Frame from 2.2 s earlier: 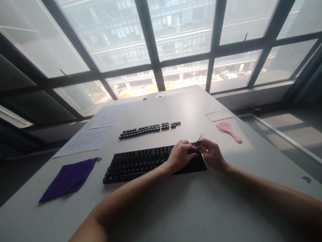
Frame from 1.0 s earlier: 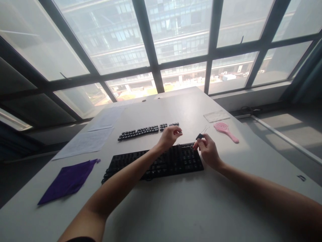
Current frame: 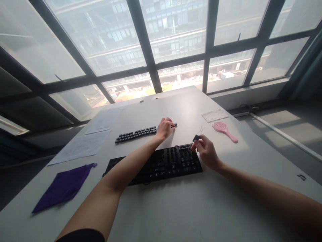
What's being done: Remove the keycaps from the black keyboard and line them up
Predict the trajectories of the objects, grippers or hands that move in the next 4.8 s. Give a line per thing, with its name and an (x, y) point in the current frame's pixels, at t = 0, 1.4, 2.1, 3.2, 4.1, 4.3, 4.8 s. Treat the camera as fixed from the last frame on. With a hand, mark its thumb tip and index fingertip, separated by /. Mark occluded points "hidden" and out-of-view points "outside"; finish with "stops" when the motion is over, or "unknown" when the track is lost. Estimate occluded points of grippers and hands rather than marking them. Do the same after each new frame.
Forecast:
black wire keycap puller: (196, 138) (189, 145) (127, 159) (128, 160) (127, 160) (127, 160) (123, 162)
black keycap: (173, 126) (168, 131) stops
black keycap: hidden hidden (102, 189) (115, 149) (115, 147) (115, 147) (101, 152)
left hand: (174, 127)/(174, 128) (108, 182)/(113, 179) (112, 185)/(114, 184) (117, 149)/(116, 149) (118, 147)/(115, 145) (118, 147)/(116, 145) (110, 164)/(114, 162)
right hand: (194, 141)/(194, 143) (186, 149)/(188, 151) (125, 162)/(128, 165) (126, 163)/(129, 166) (125, 164)/(128, 166) (125, 164)/(127, 166) (123, 164)/(124, 167)

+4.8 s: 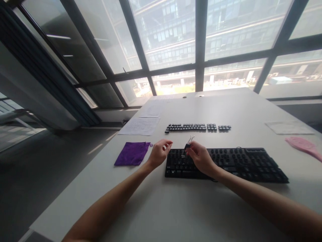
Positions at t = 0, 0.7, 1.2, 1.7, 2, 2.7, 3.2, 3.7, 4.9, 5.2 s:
black wire keycap puller: (187, 147) (173, 153) (178, 154) (180, 151) (180, 150) (177, 154) (181, 148) (184, 144) (182, 146) (182, 146)
black keycap: hidden hidden hidden hidden hidden hidden (177, 155) (169, 135) (170, 131) (170, 131)
left hand: (171, 145)/(173, 144) (171, 160)/(173, 163) (178, 164)/(178, 163) (178, 161)/(179, 160) (178, 161)/(177, 158) (178, 160)/(174, 157) (179, 162)/(179, 154) (173, 135)/(171, 135) (171, 134)/(171, 133) (171, 133)/(171, 131)
right hand: (187, 149)/(187, 151) (177, 158)/(176, 161) (178, 158)/(179, 161) (181, 153)/(182, 157) (180, 152)/(180, 155) (179, 157)/(176, 157) (180, 150)/(180, 151) (182, 147)/(182, 148) (181, 149)/(182, 152) (180, 149)/(182, 152)

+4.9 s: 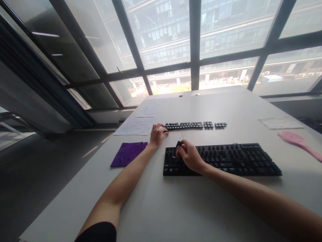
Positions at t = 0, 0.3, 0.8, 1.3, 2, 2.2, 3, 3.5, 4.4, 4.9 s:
black wire keycap puller: (179, 144) (179, 144) (179, 143) (180, 144) (174, 153) (175, 153) (177, 149) (182, 141) stops
black keycap: hidden hidden hidden hidden hidden hidden (176, 156) (178, 150) (170, 134) (169, 131)
left hand: (168, 133)/(167, 132) (168, 132)/(168, 130) (167, 132)/(167, 129) (168, 131)/(170, 130) (177, 163)/(179, 160) (179, 163)/(178, 161) (179, 157)/(178, 156) (179, 153)/(179, 151) (170, 134)/(171, 133) (171, 131)/(171, 130)
right hand: (178, 147)/(179, 150) (177, 147)/(179, 150) (177, 147)/(179, 150) (180, 147)/(179, 148) (177, 157)/(177, 161) (178, 156)/(178, 160) (179, 152)/(179, 155) (180, 144)/(181, 145) stops

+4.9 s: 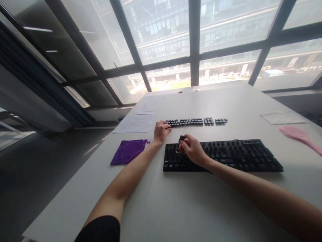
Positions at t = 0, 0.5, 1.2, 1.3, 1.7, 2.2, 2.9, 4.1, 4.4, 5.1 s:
black wire keycap puller: (182, 138) (181, 139) (181, 139) (180, 141) (181, 141) (180, 146) (181, 146) (184, 145) (183, 146) (180, 152)
left hand: (170, 129)/(171, 127) (170, 128)/(171, 127) (167, 129)/(170, 128) (170, 135)/(173, 134) (177, 153)/(181, 152) (176, 156)/(181, 156) (175, 156)/(182, 156) (180, 155)/(182, 153) (180, 154)/(182, 153) (175, 156)/(181, 156)
right hand: (180, 141)/(181, 142) (180, 142)/(181, 144) (180, 142)/(181, 145) (180, 144)/(180, 147) (182, 144)/(183, 148) (181, 149)/(183, 152) (183, 149)/(183, 151) (184, 149)/(183, 150) (184, 149)/(183, 151) (183, 155)/(183, 158)

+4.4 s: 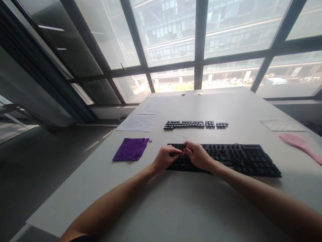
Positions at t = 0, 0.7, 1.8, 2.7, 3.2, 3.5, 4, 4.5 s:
black wire keycap puller: (184, 146) (181, 152) (188, 145) (189, 143) stops
black keycap: hidden hidden (183, 152) (183, 148) (171, 134) (173, 133) (173, 127) (173, 128)
left hand: (180, 154)/(182, 153) (176, 156)/(181, 156) (184, 155)/(185, 151) (182, 154)/(183, 148) (172, 137)/(172, 135) (173, 134)/(174, 133) (175, 129)/(175, 128) (175, 129)/(175, 127)
right hand: (185, 149)/(184, 151) (184, 155)/(184, 157) (186, 148)/(186, 151) (186, 147)/(185, 149) (187, 143)/(188, 145) stops

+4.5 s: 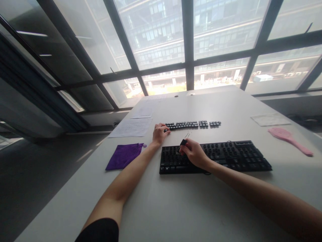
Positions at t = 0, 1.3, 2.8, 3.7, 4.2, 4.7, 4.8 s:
black wire keycap puller: (184, 143) (179, 152) (188, 139) (186, 140) (186, 141) (187, 142) (187, 144)
black keycap: hidden hidden (173, 141) (172, 130) stops
left hand: (170, 131)/(170, 130) (175, 158)/(180, 158) (175, 142)/(174, 140) (172, 132)/(173, 131) (171, 130)/(172, 129) (176, 140)/(179, 139) (180, 148)/(184, 147)
right hand: (181, 146)/(182, 149) (182, 157)/(181, 160) (184, 143)/(185, 145) (183, 145)/(184, 147) (183, 145)/(184, 147) (186, 146)/(186, 147) (187, 148)/(187, 150)

